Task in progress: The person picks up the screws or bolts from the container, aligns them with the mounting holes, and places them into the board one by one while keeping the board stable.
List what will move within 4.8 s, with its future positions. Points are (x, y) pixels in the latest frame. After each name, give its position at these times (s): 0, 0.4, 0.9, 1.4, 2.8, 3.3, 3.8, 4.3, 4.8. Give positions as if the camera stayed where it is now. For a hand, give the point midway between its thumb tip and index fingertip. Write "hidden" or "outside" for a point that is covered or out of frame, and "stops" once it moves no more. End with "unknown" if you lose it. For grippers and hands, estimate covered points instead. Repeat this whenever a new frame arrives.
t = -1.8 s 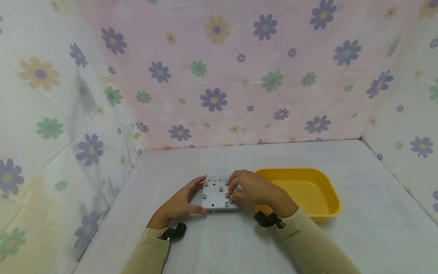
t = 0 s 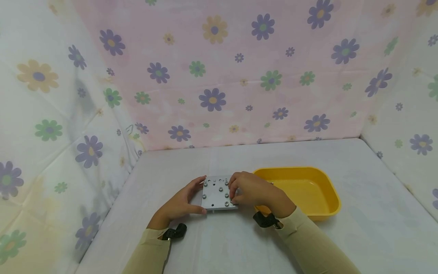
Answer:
right hand: (227, 202) (227, 203) (227, 201) (228, 196) (239, 187) (243, 183) (247, 180) (250, 182) (252, 183)

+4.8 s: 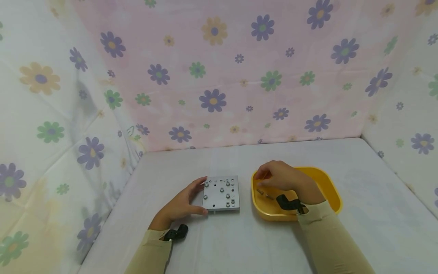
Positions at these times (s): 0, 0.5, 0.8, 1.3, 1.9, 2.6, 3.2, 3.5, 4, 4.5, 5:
right hand: (252, 183) (255, 184) (257, 188) (261, 192) (260, 193) (262, 196) (264, 198) (264, 198) (264, 197) (263, 196) (260, 189)

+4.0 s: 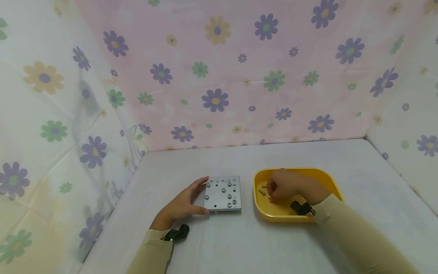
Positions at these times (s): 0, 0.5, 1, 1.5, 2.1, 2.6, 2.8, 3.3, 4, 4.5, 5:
small silver screw: (270, 198) hidden hidden hidden (255, 177) (251, 176) (249, 176) (243, 178) (238, 182) (234, 187) (228, 191)
right hand: (266, 198) (265, 197) (262, 189) (260, 184) (252, 179) (248, 175) (245, 176) (239, 178) (234, 183) (229, 187) (224, 192)

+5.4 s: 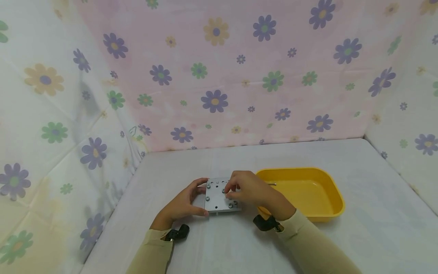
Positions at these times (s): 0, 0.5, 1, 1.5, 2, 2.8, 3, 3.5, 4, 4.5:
small silver screw: (225, 195) (222, 199) (218, 202) (216, 205) stops
right hand: (220, 195) (217, 199) (213, 202) (212, 204) stops

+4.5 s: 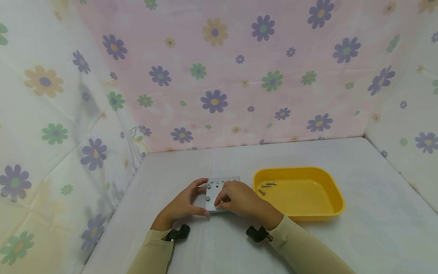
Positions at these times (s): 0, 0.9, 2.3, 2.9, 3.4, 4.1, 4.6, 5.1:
right hand: (211, 207) (212, 207) (213, 203) (218, 195) (238, 188) (257, 184) (265, 182) (271, 185)

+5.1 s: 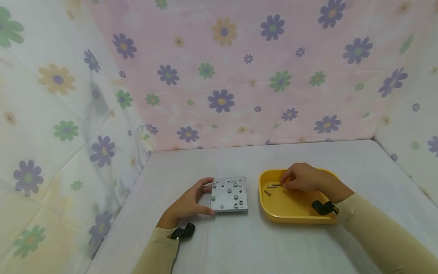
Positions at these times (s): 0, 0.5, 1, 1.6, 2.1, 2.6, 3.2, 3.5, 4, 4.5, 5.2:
long dark screw: (277, 185) (277, 185) (277, 186) (277, 186) (277, 186) (276, 187) (273, 186) (272, 188) (270, 187) (270, 187) (265, 188)
long silver screw: (272, 187) (272, 187) (272, 187) (272, 187) (272, 187) (272, 187) (272, 188) (270, 190) (270, 192) (267, 191) (264, 190)
right hand: (277, 186) (277, 188) (276, 189) (276, 189) (277, 190) (276, 189) (271, 187) (270, 188) (269, 194) (266, 193) (263, 193)

